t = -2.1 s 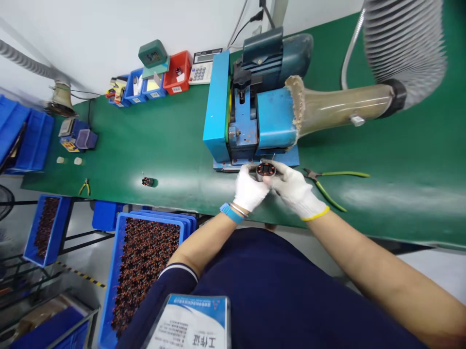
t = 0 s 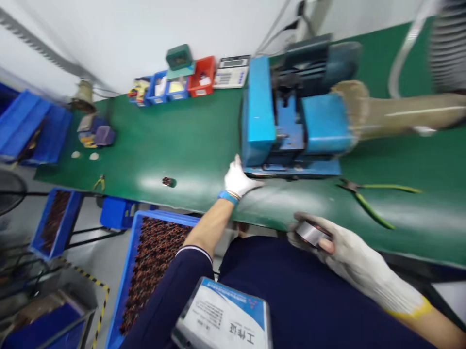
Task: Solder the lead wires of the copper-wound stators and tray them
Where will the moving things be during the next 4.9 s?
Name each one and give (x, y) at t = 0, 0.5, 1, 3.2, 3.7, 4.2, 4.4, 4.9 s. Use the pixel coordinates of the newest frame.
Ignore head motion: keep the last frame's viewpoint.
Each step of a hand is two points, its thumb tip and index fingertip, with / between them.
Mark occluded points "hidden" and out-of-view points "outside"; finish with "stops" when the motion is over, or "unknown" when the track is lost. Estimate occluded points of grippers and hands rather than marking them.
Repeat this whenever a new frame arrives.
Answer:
copper-wound stator: (312, 234) hidden hidden outside (24, 310) (36, 260) (42, 239) (56, 212)
copper-wound stator: (167, 181) (168, 184) (213, 286) outside (20, 327) (31, 275) (36, 253) (43, 225)
left hand: (264, 184)/(236, 157) (176, 180)/(164, 182) (202, 269)/(223, 260) outside (17, 312)/(28, 304) (44, 259)/(44, 252) (34, 240)/(46, 235) (42, 212)/(54, 209)

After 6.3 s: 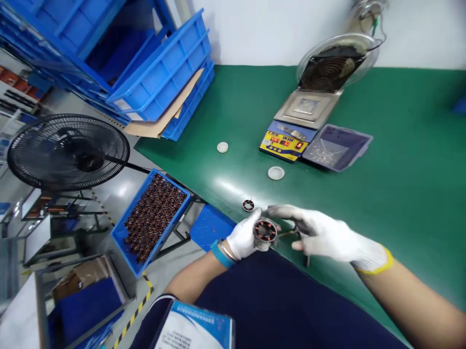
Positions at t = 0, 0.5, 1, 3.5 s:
copper-wound stator: (265, 233) (239, 233) (227, 219) (264, 176)
left hand: (262, 206)/(278, 227) (229, 207)/(236, 223) (217, 211)/(233, 199) (239, 188)/(247, 194)
right hand: (281, 240)/(265, 213) (250, 239)/(248, 237) (273, 222)/(267, 215) (263, 175)/(265, 167)

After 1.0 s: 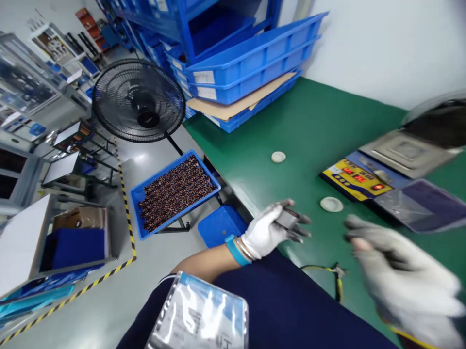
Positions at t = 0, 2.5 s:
copper-wound stator: (287, 220) (335, 196)
left hand: (286, 207)/(296, 204) (298, 196)/(297, 207)
right hand: (348, 245)/(345, 235) (341, 194)/(335, 188)

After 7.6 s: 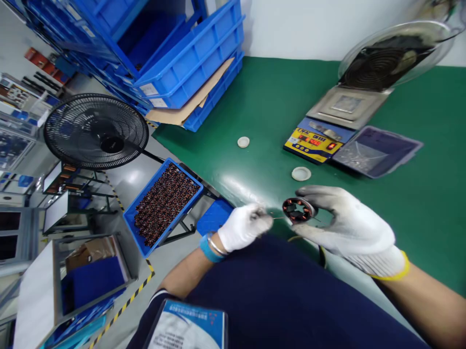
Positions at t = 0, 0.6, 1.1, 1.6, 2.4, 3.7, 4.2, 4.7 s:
copper-wound stator: (298, 210) (301, 216) (310, 209) (310, 204) (324, 185) (325, 171) (356, 130) (399, 75)
left hand: (280, 221)/(266, 228) (265, 194)/(266, 214) (266, 189)/(262, 208) (239, 174)/(238, 188) (253, 207)/(240, 191) stops
right hand: (293, 224)/(297, 205) (297, 230)/(300, 209) (301, 219)/(313, 204) (313, 200)/(308, 204) (312, 188)/(328, 183) (313, 170)/(327, 170) unknown

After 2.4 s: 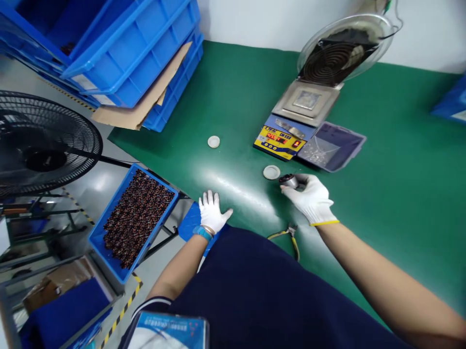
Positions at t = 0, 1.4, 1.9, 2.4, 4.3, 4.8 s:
copper-wound stator: (290, 181) (289, 167) (313, 127) (345, 73) (105, 242) (107, 238)
left hand: (230, 209)/(215, 193) (232, 210)/(218, 195) (229, 210)/(217, 195) (229, 210)/(217, 195) (109, 235)/(108, 239) (113, 231)/(112, 233)
right hand: (280, 187)/(292, 179) (280, 168)/(291, 166) unknown

